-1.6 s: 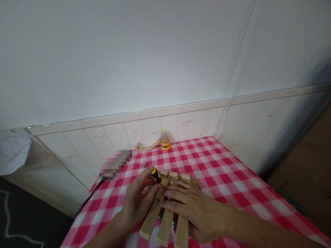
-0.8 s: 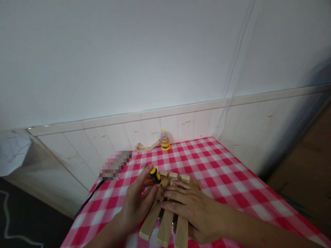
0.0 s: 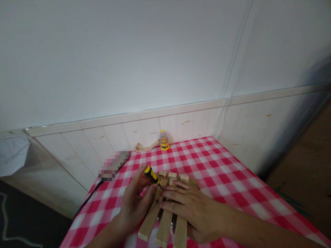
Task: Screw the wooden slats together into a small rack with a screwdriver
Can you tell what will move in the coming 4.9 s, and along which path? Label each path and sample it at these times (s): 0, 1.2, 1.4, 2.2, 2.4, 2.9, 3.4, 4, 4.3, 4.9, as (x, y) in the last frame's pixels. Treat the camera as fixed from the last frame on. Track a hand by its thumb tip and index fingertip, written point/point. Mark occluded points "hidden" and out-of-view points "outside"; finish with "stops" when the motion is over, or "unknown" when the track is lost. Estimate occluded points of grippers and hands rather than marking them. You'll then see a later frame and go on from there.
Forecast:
yellow and black screwdriver: (152, 175) (146, 181) (148, 184) (148, 183) (148, 183) (150, 183) (149, 184) (149, 175) stops
left hand: (152, 184)/(145, 164) (149, 187)/(140, 165) (150, 191)/(143, 170) (151, 192)/(143, 170) (150, 192)/(142, 171) (153, 192)/(145, 171) (152, 192)/(145, 170) (155, 180)/(144, 161) (155, 181)/(144, 161) (155, 182)/(148, 163)

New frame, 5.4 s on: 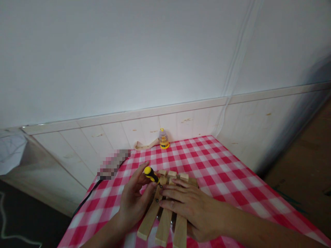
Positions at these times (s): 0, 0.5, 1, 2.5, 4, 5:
yellow and black screwdriver: (151, 175) (145, 179) (147, 180) (146, 177) (145, 180) (148, 189)
left hand: (153, 181)/(148, 163) (149, 185)/(144, 170) (151, 189)/(145, 171) (154, 182)/(150, 174) (147, 186)/(141, 167) (147, 194)/(142, 177)

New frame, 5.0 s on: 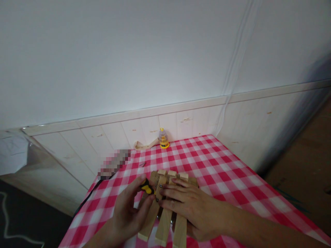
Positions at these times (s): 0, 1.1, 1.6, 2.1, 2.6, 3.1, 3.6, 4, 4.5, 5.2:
yellow and black screwdriver: (148, 189) (150, 186) (151, 184) (149, 173) (151, 176) (152, 176) (153, 176) (153, 176) (146, 185) (148, 184)
left hand: (147, 194)/(141, 176) (149, 194)/(147, 172) (148, 193)/(146, 172) (152, 178)/(143, 162) (152, 183)/(146, 169) (151, 184)/(149, 169) (153, 183)/(149, 170) (153, 184)/(149, 170) (147, 191)/(141, 174) (150, 193)/(143, 174)

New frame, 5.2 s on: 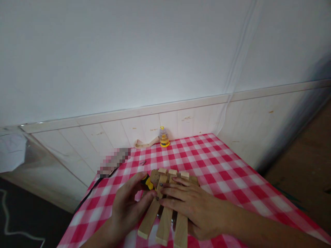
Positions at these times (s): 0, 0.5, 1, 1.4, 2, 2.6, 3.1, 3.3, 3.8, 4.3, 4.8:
yellow and black screwdriver: (148, 183) (149, 183) (147, 173) (148, 172) (150, 173) (152, 174) (140, 165) (134, 165) (168, 168) (194, 174) (182, 179)
left hand: (151, 192)/(144, 173) (149, 190)/(146, 170) (151, 180)/(141, 162) (152, 180)/(142, 163) (152, 181)/(145, 165) (152, 182)/(147, 165) (143, 171)/(136, 152) (137, 174)/(133, 153) (168, 179)/(168, 171) (163, 176)/(166, 165) (142, 169)/(143, 162)
right hand: (175, 228)/(158, 205) (176, 227)/(158, 206) (176, 227)/(158, 205) (177, 227)/(158, 204) (175, 227)/(158, 206) (176, 227)/(159, 204) (183, 228)/(158, 201) (192, 228)/(163, 206) (155, 178)/(157, 164) (190, 169)/(193, 166) (176, 175)/(179, 173)

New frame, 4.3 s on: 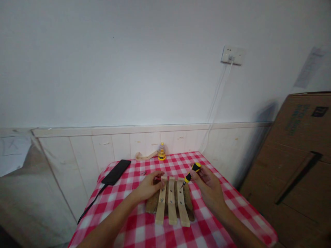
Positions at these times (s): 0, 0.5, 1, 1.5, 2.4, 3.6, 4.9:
yellow and black screwdriver: (191, 174) (184, 178) (188, 179) (183, 176) (167, 177) (164, 178) (164, 177)
left hand: (165, 182)/(165, 174) (145, 177)/(146, 172) (126, 175)/(121, 168) (158, 191)/(164, 187) (158, 192)/(165, 191) (158, 193)/(164, 187) (159, 193)/(165, 187)
right hand: (191, 169)/(190, 170) (181, 174)/(182, 175) (185, 178)/(185, 176) (183, 174)/(183, 167) (167, 176)/(165, 167) (163, 176)/(165, 175) (162, 175)/(165, 177)

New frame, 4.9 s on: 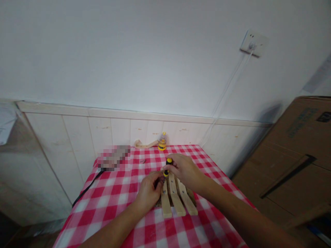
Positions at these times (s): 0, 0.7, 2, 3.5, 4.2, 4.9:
yellow and black screwdriver: (168, 167) (168, 169) (174, 177) (169, 180) stops
left hand: (159, 182)/(166, 176) (160, 181)/(167, 176) (158, 190)/(164, 188) (162, 190)/(166, 195) stops
right hand: (165, 165)/(169, 167) (172, 169)/(162, 163) (173, 176)/(171, 174) (167, 180)/(169, 178) (166, 180)/(169, 179) (172, 180)/(165, 177)

